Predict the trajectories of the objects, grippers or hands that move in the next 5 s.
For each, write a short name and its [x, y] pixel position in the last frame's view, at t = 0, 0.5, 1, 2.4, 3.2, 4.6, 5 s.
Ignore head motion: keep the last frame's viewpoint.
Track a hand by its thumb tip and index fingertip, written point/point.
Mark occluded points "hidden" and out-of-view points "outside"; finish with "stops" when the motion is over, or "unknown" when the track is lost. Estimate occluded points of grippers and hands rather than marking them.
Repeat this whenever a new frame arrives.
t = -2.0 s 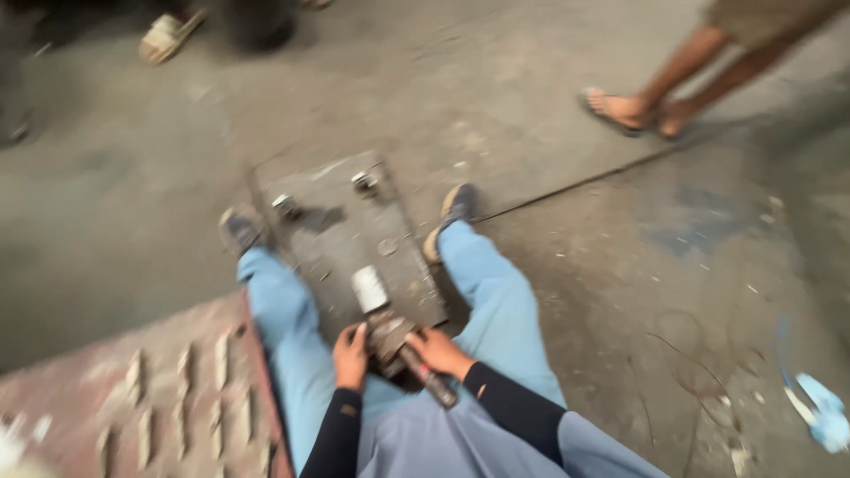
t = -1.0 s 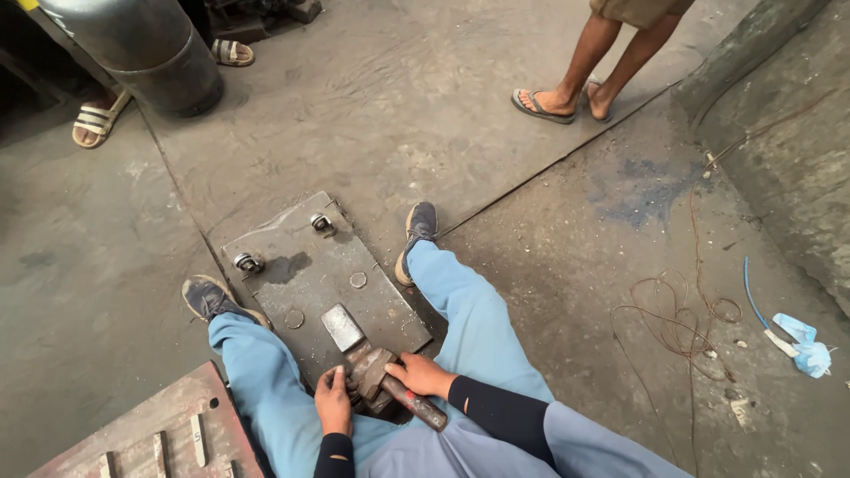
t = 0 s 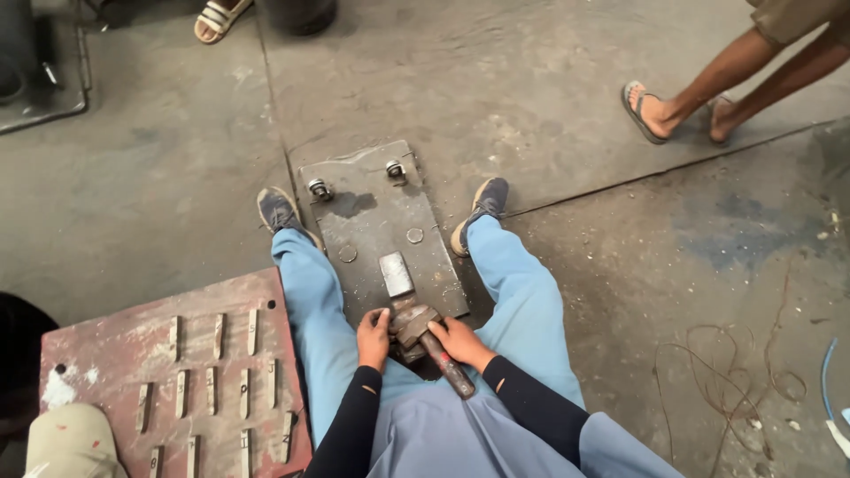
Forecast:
gray gas cylinder marked 461: [297, 13] [297, 13] [297, 13] hidden [327, 179] [355, 226] [355, 226]
short-handled sledgehammer: [420, 329] [422, 331] [422, 330] [404, 332] [404, 332] [400, 274] [421, 242]
steel punch marked Z: [286, 437] [286, 437] [286, 437] hidden hidden [337, 276] [376, 248]
left hand: [386, 310]/[388, 310] [389, 312]/[390, 312] [357, 278]/[357, 285] unknown
right hand: [430, 323]/[442, 328] [433, 324]/[446, 329] [432, 351]/[438, 347] [375, 83]/[366, 95] [408, 219]/[402, 228] [401, 284]/[411, 272] [416, 260]/[420, 260]

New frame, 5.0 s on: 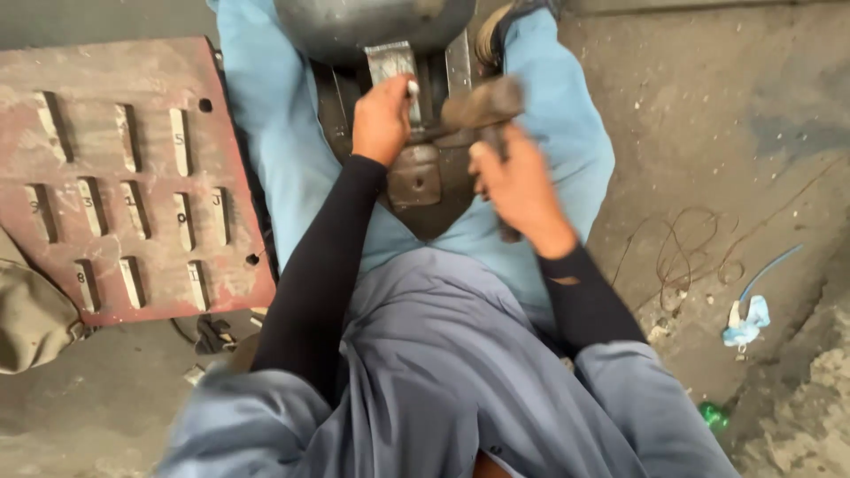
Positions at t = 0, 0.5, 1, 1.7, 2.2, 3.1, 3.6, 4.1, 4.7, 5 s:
gray gas cylinder marked 461: [376, 24] [376, 24] [376, 24] [376, 24] [376, 24] [377, 7] [366, 8] [391, 23] stops
short-handled sledgehammer: [485, 109] [423, 167] [426, 156] [581, 78] [410, 182] [411, 192] [411, 192] [422, 205] [459, 139] [466, 105]
steel punch marked Z: [412, 89] [362, 102] [254, 277] stops
steel punch marked H: [198, 284] [198, 284] [178, 275] [411, 84] [340, 156] [215, 282] stops
steel punch marked 5: [181, 142] [181, 142] [181, 142] [181, 142] [181, 142] [181, 142] [181, 142] [181, 142] [417, 57] [422, 80]
left hand: [410, 93]/[410, 78] [352, 117]/[349, 99] [196, 286]/[167, 272] [415, 89]/[411, 74] [229, 192]/[216, 168] [325, 81]/[345, 100] [414, 89]/[368, 79] [215, 155]/[200, 144] [425, 66]/[422, 49] [418, 82]/[422, 64]
right hand: [480, 149]/[482, 146] [423, 182]/[436, 163] [432, 186]/[450, 173] [524, 131]/[517, 147] [411, 193]/[412, 202] [435, 56]/[432, 68] [453, 71]/[441, 81] [423, 209]/[421, 220] [452, 163]/[470, 149] [464, 138]/[475, 142]

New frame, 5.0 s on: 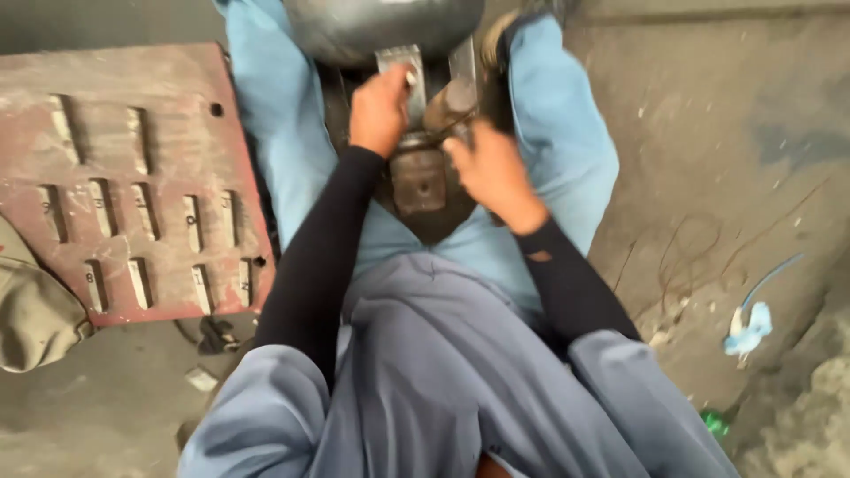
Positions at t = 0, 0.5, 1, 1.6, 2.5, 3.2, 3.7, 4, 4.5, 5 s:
short-handled sledgehammer: [453, 106] [414, 158] [438, 164] [441, 161] [445, 160] [448, 162] [452, 158] [455, 155] [494, 101] [434, 148]
steel punch marked 5: [409, 78] [350, 63] [184, 97] stops
steel punch marked 4: [138, 141] [138, 141] [135, 102] [406, 54] [410, 65] [251, 87] [132, 104] stops
steel punch marked 2: [66, 129] [66, 129] [66, 129] [66, 129] [66, 129] [66, 129] [88, 71] [404, 49] [433, 78] [223, 79]
left hand: [406, 81]/[409, 62] [345, 87]/[342, 69] [162, 127]/[141, 97] [413, 68]/[409, 52] [416, 76]/[413, 61] [251, 70]/[238, 48] [141, 88]/[116, 58] [416, 63]/[408, 47] [423, 84]/[426, 63] outside
right hand: [451, 140]/[463, 144] [422, 186]/[438, 164] [441, 191]/[460, 178] [441, 189]/[458, 179] [442, 188]/[455, 188] [445, 186]/[463, 169] [454, 180]/[474, 167] [455, 184]/[476, 166] [476, 150]/[490, 140] [432, 177]/[450, 159]

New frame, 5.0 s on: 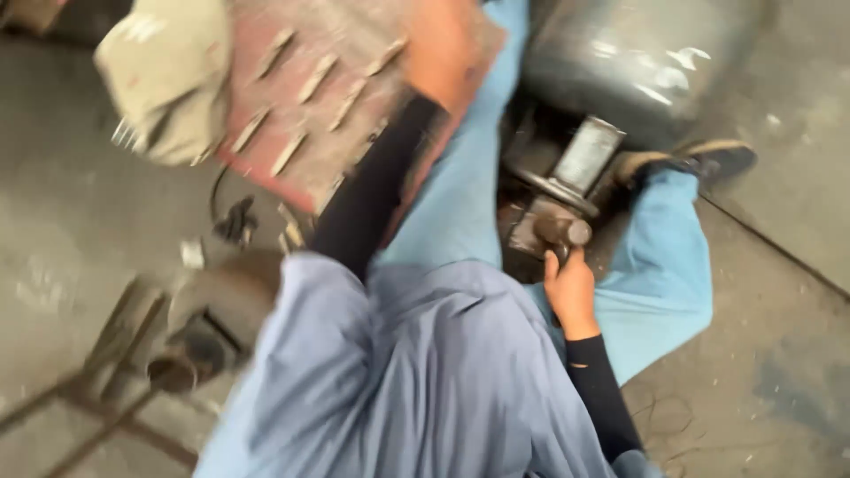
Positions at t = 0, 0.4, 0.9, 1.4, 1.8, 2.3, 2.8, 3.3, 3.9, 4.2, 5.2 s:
short-handled sledgehammer: [563, 232] [554, 237] [557, 237] [565, 240] [593, 227] [593, 215] [573, 230] [607, 237] [580, 221] [569, 233] outside
steel punch marked 2: [454, 98] [334, 23] stops
steel punch marked 9: [275, 53] [279, 64] [347, 56] [597, 148] [594, 170] [565, 117] [280, 56] stops
steel punch marked 1: [347, 104] [347, 104] [347, 104] [347, 104] [347, 104] [347, 104] [351, 109] [587, 154] [554, 118] [351, 105] [351, 105]
steel punch marked J: [402, 172] [402, 172] [402, 172] [402, 172] [402, 172] [402, 172] [402, 172] [402, 172] [402, 172] [402, 172] [589, 175]
left hand: [470, 27]/[469, 30] [286, 81]/[265, 67] [354, 77]/[356, 67] [595, 159]/[603, 146] [585, 174]/[601, 165] [524, 133]/[537, 119] [349, 126]/[344, 103] [587, 166]/[594, 155] [533, 135]/[541, 116] [360, 124]/[347, 85] [586, 178]/[599, 168]
right hand: [547, 253]/[565, 248] [549, 257]/[570, 255] [546, 258]/[565, 251] [554, 258]/[573, 253] [580, 249]/[591, 250] [572, 241]/[591, 233] [559, 250]/[577, 249] [590, 256]/[596, 254] [563, 244]/[580, 237] [556, 250]/[575, 245] [720, 255]/[706, 250]

